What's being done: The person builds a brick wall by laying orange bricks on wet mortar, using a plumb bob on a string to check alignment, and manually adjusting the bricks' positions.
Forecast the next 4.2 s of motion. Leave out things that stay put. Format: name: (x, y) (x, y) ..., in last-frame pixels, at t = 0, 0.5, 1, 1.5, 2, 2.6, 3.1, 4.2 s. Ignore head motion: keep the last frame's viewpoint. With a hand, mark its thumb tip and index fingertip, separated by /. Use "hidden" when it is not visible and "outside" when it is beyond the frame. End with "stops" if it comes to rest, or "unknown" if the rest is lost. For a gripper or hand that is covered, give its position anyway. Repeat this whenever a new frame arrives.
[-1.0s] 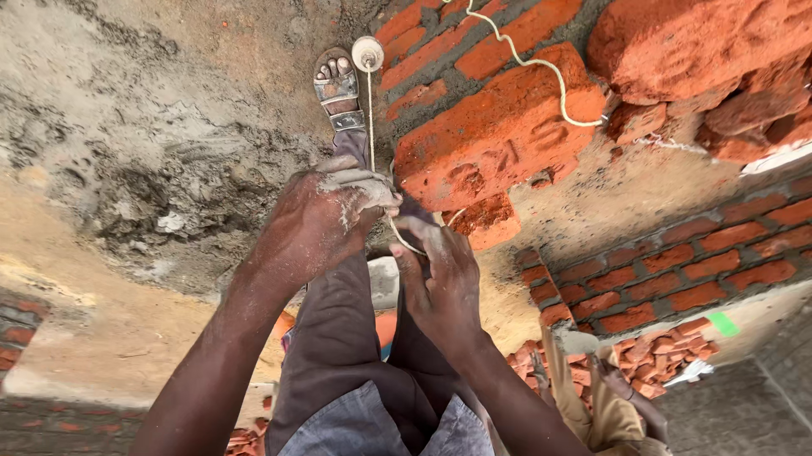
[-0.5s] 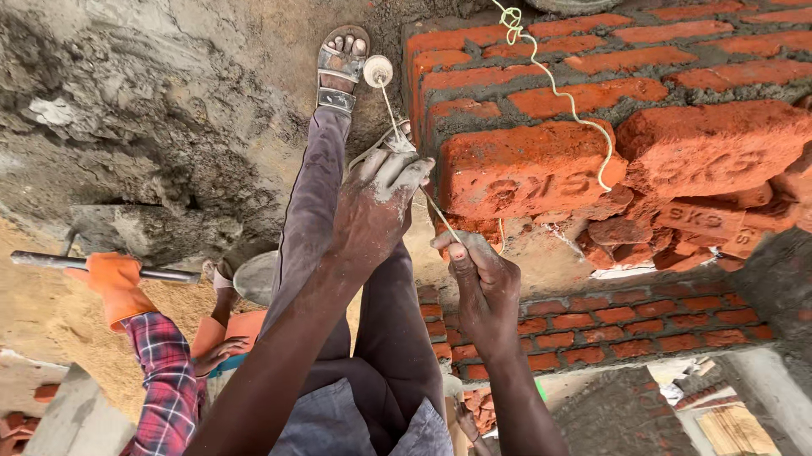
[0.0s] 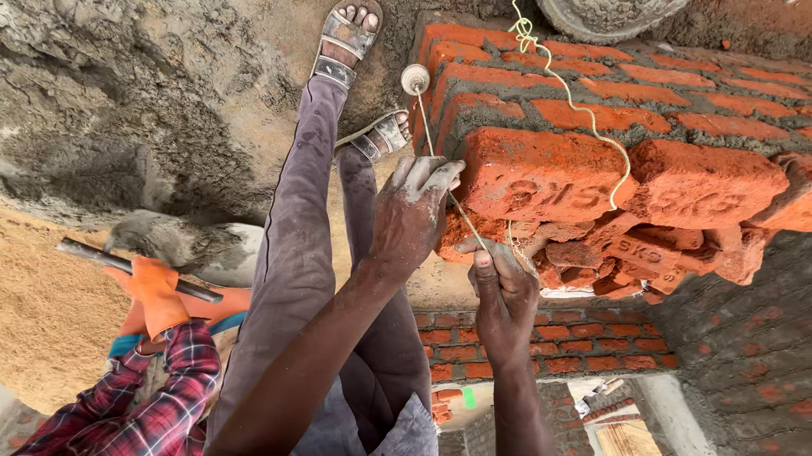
white plumb bob on a string: (415, 80) (403, 73) (402, 77) (402, 71) stops
right hand: (479, 252)/(460, 247) (479, 257)/(459, 251) (479, 257)/(461, 250) (478, 239)/(459, 241) (479, 237)/(460, 239) (479, 238)/(459, 237) (481, 235)/(461, 235) (487, 236)/(468, 236)

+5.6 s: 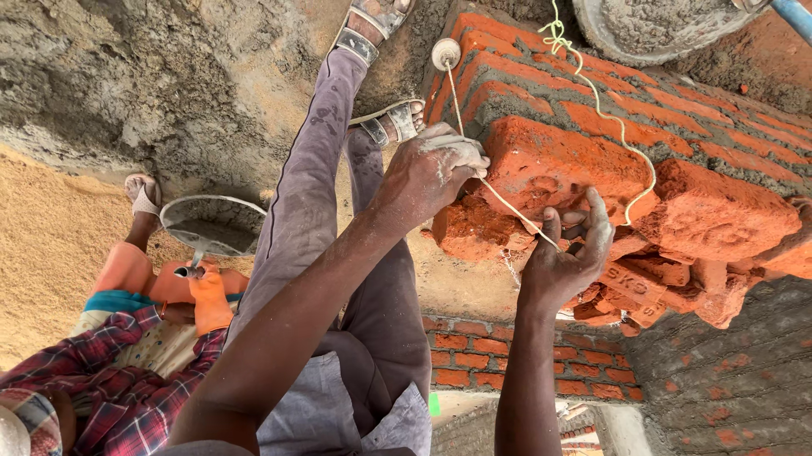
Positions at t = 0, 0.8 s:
white plumb bob on a string: (445, 53) outside
left hand: (476, 167)/(481, 161) (483, 298)/(454, 258)
right hand: (549, 210)/(582, 195) outside/(804, 418)

